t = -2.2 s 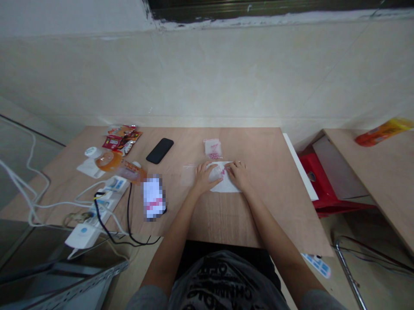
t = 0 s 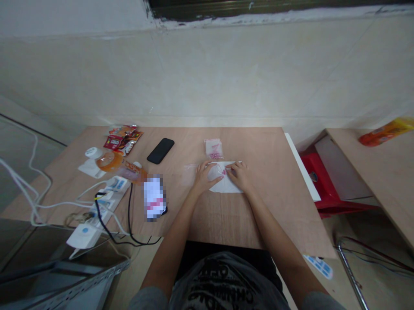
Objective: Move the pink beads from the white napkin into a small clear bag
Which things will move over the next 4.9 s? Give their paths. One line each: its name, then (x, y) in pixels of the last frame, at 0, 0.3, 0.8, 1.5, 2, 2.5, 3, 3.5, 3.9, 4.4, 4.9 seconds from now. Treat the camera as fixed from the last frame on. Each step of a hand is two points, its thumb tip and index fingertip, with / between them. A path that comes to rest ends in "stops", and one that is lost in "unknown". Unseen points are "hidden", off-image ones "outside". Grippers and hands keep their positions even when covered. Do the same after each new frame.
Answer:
left hand: (221, 178)/(217, 165) (221, 177)/(216, 164) (222, 178)/(217, 164) (222, 180)/(218, 166) (222, 180)/(218, 166) (221, 176)/(215, 164) (213, 167)/(211, 162) (216, 166)/(214, 167) (217, 167)/(214, 168) (219, 167)/(213, 167) (222, 168)/(219, 169)
right hand: (227, 170)/(225, 168) (227, 170)/(225, 169) (226, 170)/(226, 169) (224, 172)/(224, 172) (224, 172)/(222, 172) (220, 174)/(223, 177) (224, 170)/(223, 175) (228, 168)/(228, 171) (230, 168)/(230, 171) (225, 166)/(225, 169) (221, 167)/(221, 169)

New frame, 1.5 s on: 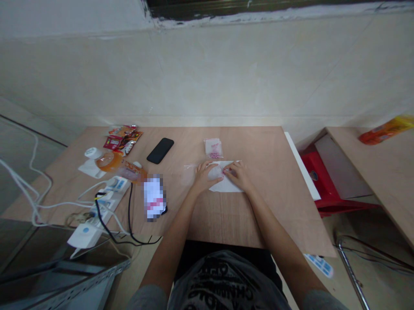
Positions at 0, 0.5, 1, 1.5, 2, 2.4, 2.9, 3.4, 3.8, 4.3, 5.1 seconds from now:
small clear plastic bag: (215, 172) (215, 172) (213, 172) (213, 174) (218, 173) (219, 175) (218, 174) (218, 174) (218, 173) (215, 165) (213, 145)
left hand: (222, 179)/(218, 165) (222, 179)/(218, 166) (221, 176)/(215, 164) (212, 166)/(210, 161) (216, 165)/(214, 166) (216, 166)/(213, 167) (218, 166)/(213, 167) (222, 167)/(219, 168) (219, 166)/(220, 165) (215, 161)/(218, 161) (210, 132)/(211, 136)
right hand: (224, 171)/(223, 171) (224, 172)/(222, 171) (220, 173)/(223, 177) (223, 169)/(223, 174) (228, 167)/(228, 170) (229, 167)/(229, 170) (224, 166)/(225, 168) (221, 166)/(221, 168) (224, 165)/(223, 165) (234, 164)/(232, 163) (241, 165)/(240, 167)

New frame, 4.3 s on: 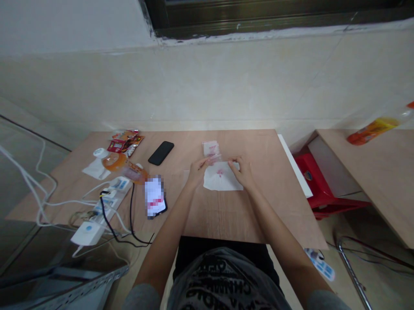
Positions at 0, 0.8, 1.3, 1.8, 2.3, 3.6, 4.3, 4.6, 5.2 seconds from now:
small clear plastic bag: (212, 164) (211, 147) (212, 150) stops
small clear plastic bag: (186, 177) (186, 177) (186, 177) (186, 177) (194, 175) (211, 173) stops
left hand: (211, 159)/(214, 160) (207, 135)/(208, 138) (208, 140)/(207, 137) (189, 161)/(181, 158) (199, 171)/(188, 167) (217, 177)/(211, 163) stops
right hand: (229, 163)/(228, 163) (237, 165)/(236, 167) (236, 165)/(235, 167) (235, 166)/(235, 167) (236, 165)/(235, 168) (220, 176)/(223, 176) (221, 175)/(221, 175) (219, 173)/(219, 174) (220, 173)/(218, 172)

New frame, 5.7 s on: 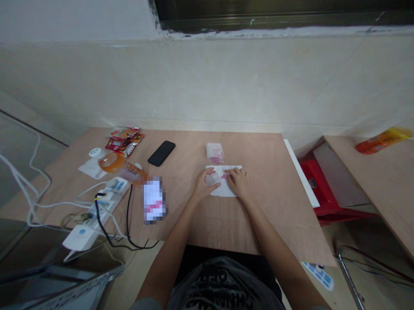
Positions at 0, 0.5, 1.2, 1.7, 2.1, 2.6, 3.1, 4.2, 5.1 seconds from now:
right hand: (227, 176)/(224, 173) (227, 176)/(224, 174) (224, 177)/(223, 176) (221, 180)/(219, 179) (225, 178)/(223, 177) (224, 179)/(226, 177) (224, 179)/(225, 177) (223, 179)/(221, 177) (225, 177)/(224, 175)

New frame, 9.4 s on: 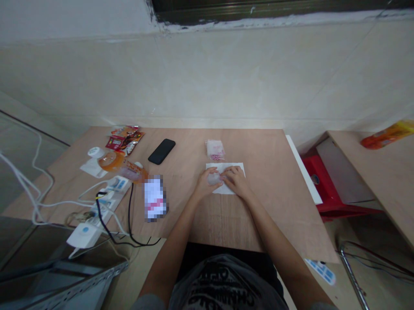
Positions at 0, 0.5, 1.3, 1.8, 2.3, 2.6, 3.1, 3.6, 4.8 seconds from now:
pink beads: (220, 176) (223, 175) (223, 174) (223, 174) (221, 175) (220, 177) (218, 175) (216, 173) (222, 192)
left hand: (221, 184)/(217, 169) (222, 184)/(217, 169) (221, 184)/(216, 169) (221, 184)/(217, 169) (221, 184)/(216, 169) (222, 184)/(217, 169) (222, 183)/(216, 168) (217, 177)/(209, 165) (214, 175)/(206, 165)
right hand: (223, 178)/(220, 176) (224, 176)/(223, 173) (223, 177)/(223, 173) (224, 176)/(223, 174) (222, 177)/(222, 175) (221, 179)/(220, 177) (224, 178)/(222, 176) (220, 176)/(219, 174) (229, 176)/(228, 170)

